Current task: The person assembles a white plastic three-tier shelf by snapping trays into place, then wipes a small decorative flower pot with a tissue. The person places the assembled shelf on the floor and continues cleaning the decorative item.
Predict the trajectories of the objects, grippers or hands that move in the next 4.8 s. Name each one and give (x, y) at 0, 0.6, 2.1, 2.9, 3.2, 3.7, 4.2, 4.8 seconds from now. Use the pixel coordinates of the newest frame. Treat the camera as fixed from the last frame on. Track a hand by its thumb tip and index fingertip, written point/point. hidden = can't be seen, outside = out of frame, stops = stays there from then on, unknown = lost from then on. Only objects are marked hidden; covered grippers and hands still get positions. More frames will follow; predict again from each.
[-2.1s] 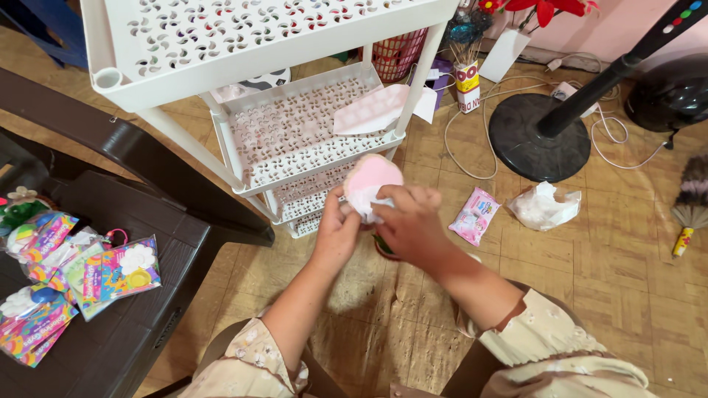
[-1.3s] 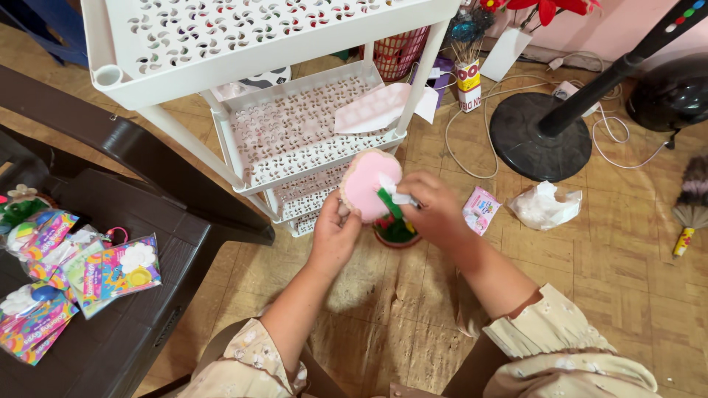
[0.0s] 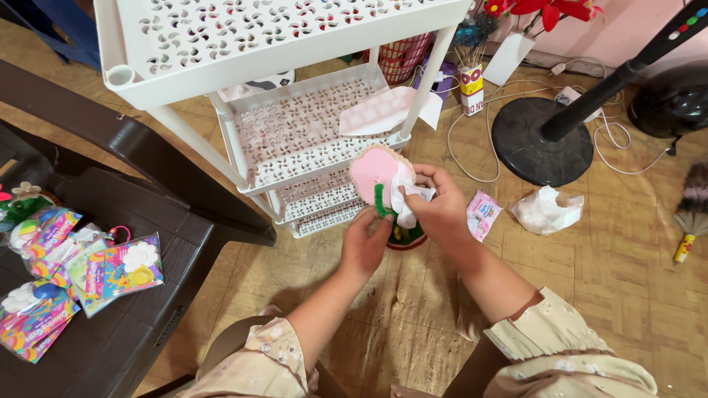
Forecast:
pink decorative mirror with flower pot base: (387, 197) (389, 223) (375, 226) (380, 254) (378, 209) (382, 210) (368, 178) (372, 190)
white tissue: (407, 199) (424, 196) (404, 137) (383, 180) (406, 155) (399, 185) (369, 193) (410, 177)
left hand: (392, 218)/(395, 210) (369, 201)/(380, 193) (343, 207)/(360, 200) (350, 202)/(367, 191) (344, 196)/(363, 186) (352, 195)/(369, 185) (340, 196)/(355, 180) (330, 190)/(349, 177)
right hand: (405, 190)/(410, 168) (418, 198)/(406, 174) (424, 173)/(411, 165) (375, 229)/(365, 202) (395, 203)/(392, 172) (409, 202)/(409, 188) (376, 237)/(368, 209) (414, 203)/(416, 191)

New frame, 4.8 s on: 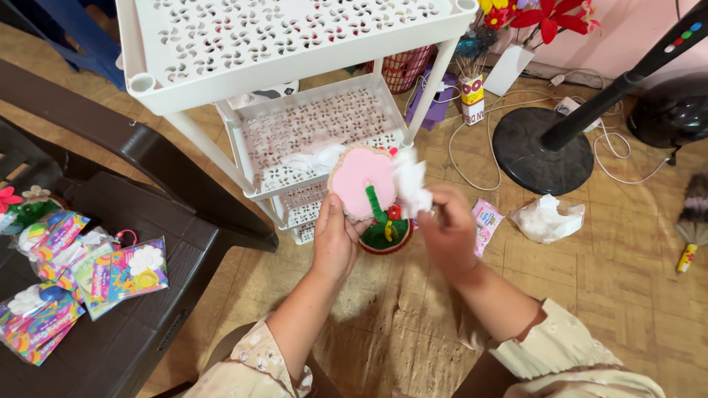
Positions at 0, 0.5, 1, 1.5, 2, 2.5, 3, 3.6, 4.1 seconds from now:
pink decorative mirror with flower pot base: (373, 199) (395, 238) (378, 202) (367, 194) (376, 210) (390, 262) (373, 258) (370, 235) (385, 229)
white tissue: (410, 186) (407, 175) (431, 180) (405, 204) (401, 197) (415, 210) (402, 191) (405, 301) (441, 225)
left hand: (332, 199)/(350, 186) (371, 214)/(387, 206) (334, 194)/(353, 177) (324, 196)/(336, 173) (357, 205)/(363, 189) (363, 216)/(368, 204) (353, 203)/(358, 189) (348, 204)/(354, 190) (352, 218)/(360, 210)
right hand: (414, 212)/(417, 199) (407, 207)/(403, 194) (445, 176)/(442, 167) (402, 210)/(404, 198) (405, 207)/(400, 199) (416, 196)/(400, 187) (414, 213)/(402, 196) (432, 275)/(432, 292) (443, 241)/(419, 214)

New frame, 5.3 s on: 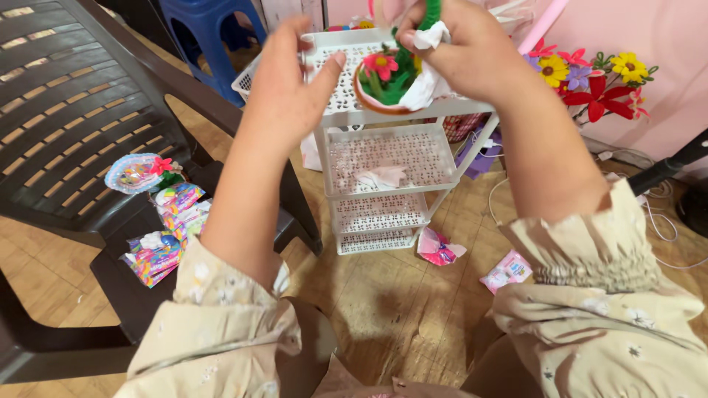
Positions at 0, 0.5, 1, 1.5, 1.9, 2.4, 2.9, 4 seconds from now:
pink decorative mirror with flower pot base: (391, 64) (382, 50) (363, 48) (363, 45) (366, 44) (364, 38) (370, 44) (348, 51)
white tissue: (426, 69) (412, 66) (429, 53) (401, 63) (422, 16) (417, 26) (405, 78) (349, 183)
left hand: (338, 60)/(303, 16) outside outside (342, 57)/(339, 46) (350, 32)/(335, 12) (347, 29)/(329, 11) (359, 88)/(357, 80) (200, 158)/(198, 145)
right hand: (407, 44)/(406, 34) (386, 38)/(379, 21) (414, 47)/(405, 35) (376, 71)/(391, 61) (391, 11)/outside (390, 25)/(405, 3) (384, 85)/(383, 68) (364, 191)/(357, 182)

